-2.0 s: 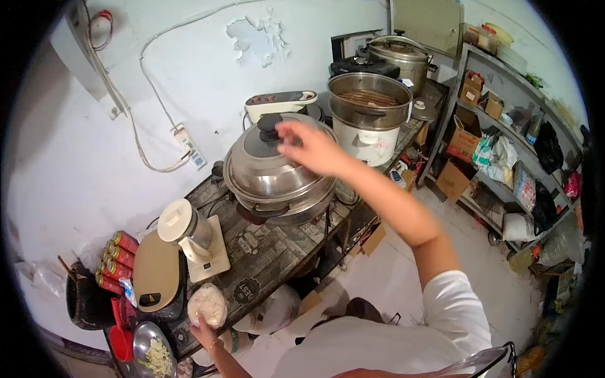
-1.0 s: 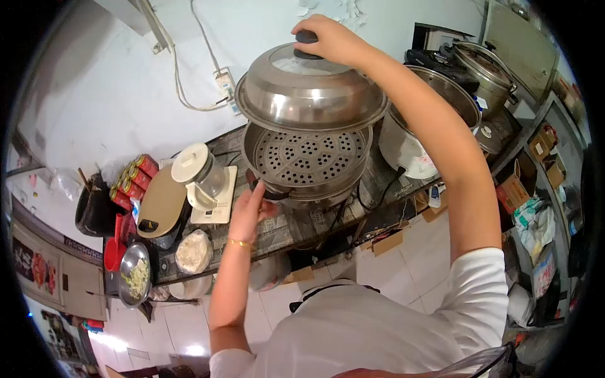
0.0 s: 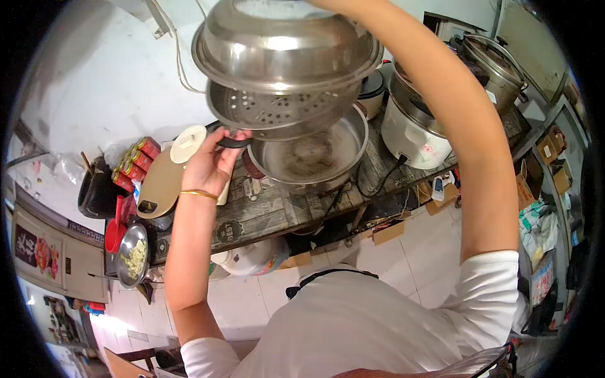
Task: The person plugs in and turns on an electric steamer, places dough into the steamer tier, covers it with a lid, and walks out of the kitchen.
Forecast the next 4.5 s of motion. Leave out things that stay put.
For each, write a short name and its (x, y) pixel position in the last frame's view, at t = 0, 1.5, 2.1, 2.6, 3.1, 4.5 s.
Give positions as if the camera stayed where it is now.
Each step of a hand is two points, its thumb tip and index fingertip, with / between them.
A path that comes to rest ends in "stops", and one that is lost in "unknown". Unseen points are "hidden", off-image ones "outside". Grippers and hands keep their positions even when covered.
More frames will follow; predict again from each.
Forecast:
domed steel lid with black knob: (286, 43) (296, 118) (301, 117) (274, 129) hidden hidden
perforated steel steamer tier: (282, 109) (308, 170) (310, 171) (296, 175) hidden hidden
electric steamer base pot: (308, 154) (308, 154) (327, 184) (322, 184) hidden hidden
left hand: (220, 130)/(224, 133) (252, 164)/(262, 163) (245, 155)/(252, 156) (215, 165)/(222, 160) unknown
right hand: outside (279, 91)/(275, 73) (382, 92)/(358, 101) (364, 109)/(344, 114) (398, 158)/(396, 154) (410, 153)/(403, 156)

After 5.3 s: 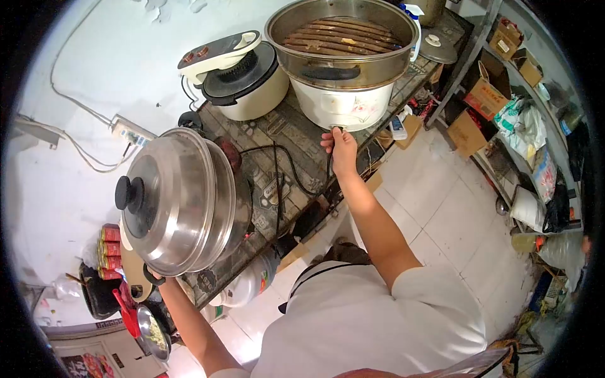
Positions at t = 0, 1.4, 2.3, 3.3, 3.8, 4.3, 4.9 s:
electric steamer base pot: hidden hidden hidden (235, 212) (224, 217) stops
black power cord: (302, 187) (305, 195) (303, 193) (296, 174) (301, 134) (298, 130) (294, 127)
right hand: (337, 128)/(330, 132) (334, 130)/(332, 140) (337, 134)/(332, 142) (317, 133)/(303, 131) (260, 173)/(257, 168) (258, 176)/(252, 173) (253, 175)/(253, 173)

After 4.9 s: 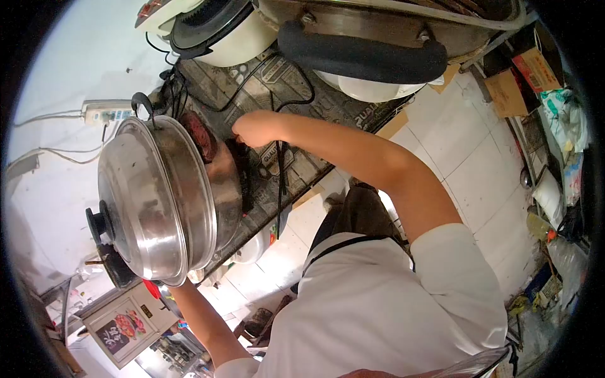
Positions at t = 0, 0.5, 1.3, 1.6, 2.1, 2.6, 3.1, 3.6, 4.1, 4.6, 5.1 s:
domed steel lid with black knob: (140, 203) (141, 203) (148, 203) (148, 207) (142, 207) (142, 207) (142, 207) (142, 207) (142, 207) (150, 206) (170, 173)
perforated steel steamer tier: (194, 197) (197, 195) (215, 193) (210, 204) (204, 227) (204, 227) (204, 227) (204, 227) (204, 227) (225, 226) (196, 194)
electric steamer base pot: (224, 187) (227, 185) (238, 183) (237, 195) (230, 218) (230, 218) (230, 218) (230, 218) (230, 218) (213, 210) (198, 203)
black power cord: (298, 71) (287, 62) (282, 66) (283, 76) (283, 76) (283, 76) (283, 76) (283, 76) (283, 76) hidden hidden
left hand: (152, 249)/(154, 241) (153, 249)/(154, 240) (142, 230)/(143, 216) (144, 237)/(144, 224) (225, 292)/(229, 283) (238, 294)/(245, 288) (236, 298)/(242, 291) (219, 291)/(224, 282) (210, 279)/(214, 270) (181, 243)/(186, 229) (192, 241)/(189, 227)
right hand: (247, 138)/(247, 136) (246, 147)/(253, 137) (251, 141)/(247, 134) (247, 143)/(237, 129) (249, 227)/(252, 220) (243, 239)/(241, 226) (235, 248)/(229, 235) (262, 229)/(253, 208) (253, 167)/(248, 154) (185, 124)/(187, 111) (224, 78)/(235, 83)

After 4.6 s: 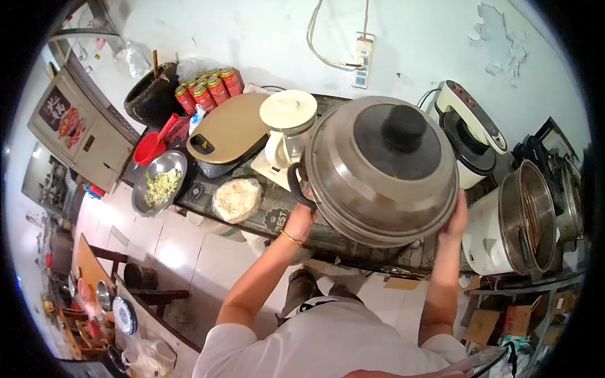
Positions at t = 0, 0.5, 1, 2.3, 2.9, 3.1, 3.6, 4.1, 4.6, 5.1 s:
domed steel lid with black knob: (386, 165) (415, 178) (398, 160) stops
perforated steel steamer tier: (373, 234) (361, 190) (351, 157) stops
electric steamer base pot: (353, 211) (346, 193) (352, 180) stops
black power cord: hidden hidden hidden (442, 98) (409, 135) (415, 81) (406, 21) (384, 75) (389, 94) (388, 91)
left hand: (310, 193)/(319, 192) (331, 208)/(332, 196) (307, 209)/(318, 197) (276, 232)/(278, 223) (274, 220)/(275, 212) (271, 222)/(272, 215) (275, 225)/(275, 218) (275, 223)/(275, 218) (276, 222)/(275, 216) (271, 223)/(274, 214)
right hand: (463, 190)/(455, 180) (476, 197)/(464, 197) (487, 102)/(484, 114) (434, 135)/(439, 136) (408, 120)/(417, 121) (395, 76)/(404, 87) outside (357, 57)/(372, 52) (357, 107)/(361, 107) (332, 109)/(339, 108)

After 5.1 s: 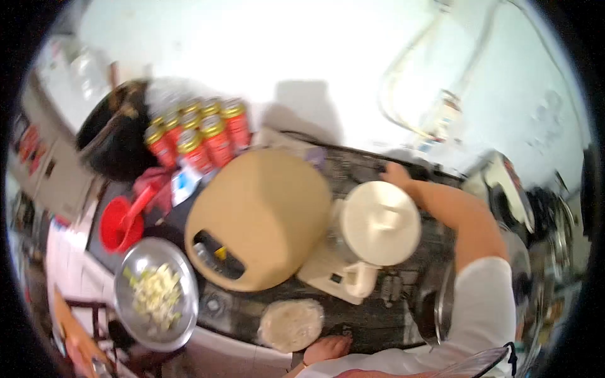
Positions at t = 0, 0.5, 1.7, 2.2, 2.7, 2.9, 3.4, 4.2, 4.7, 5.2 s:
domed steel lid with black knob: (450, 298) (450, 298) (450, 298) (450, 298) (450, 298) (450, 298) (487, 283) outside outside outside
left hand: (344, 347)/(346, 337) (344, 347)/(345, 338) (348, 339)/(348, 335) (347, 343)/(349, 340) (367, 350)/(366, 348) (394, 364)/(392, 362) outside outside outside outside
right hand: (380, 175)/(386, 173) (426, 162)/(432, 167) (426, 153)/(429, 155) (440, 158)/(451, 158) (539, 227)/(539, 204) (544, 282)/(543, 255) (531, 309)/(541, 282) unknown

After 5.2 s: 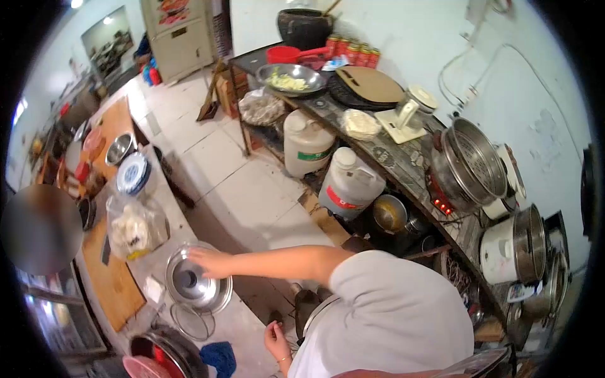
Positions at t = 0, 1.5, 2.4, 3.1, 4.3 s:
round dough in plastic wrap: (360, 124) (471, 133) hidden hidden hidden
round dough in plastic wrap: hidden hidden (131, 234) (137, 212) (503, 173)
clear plastic bag of dough: (135, 228) (135, 228) (129, 234) (128, 238) (468, 162)
left hand: (275, 326)/(276, 323) (182, 201)/(172, 203) (145, 229)/(144, 226) (118, 224)/(118, 226) (481, 147)/(480, 146)
right hand: (205, 272)/(190, 253) (480, 137)/(480, 132) (127, 227)/(126, 219) (137, 204)/(142, 199) (506, 161)/(506, 160)

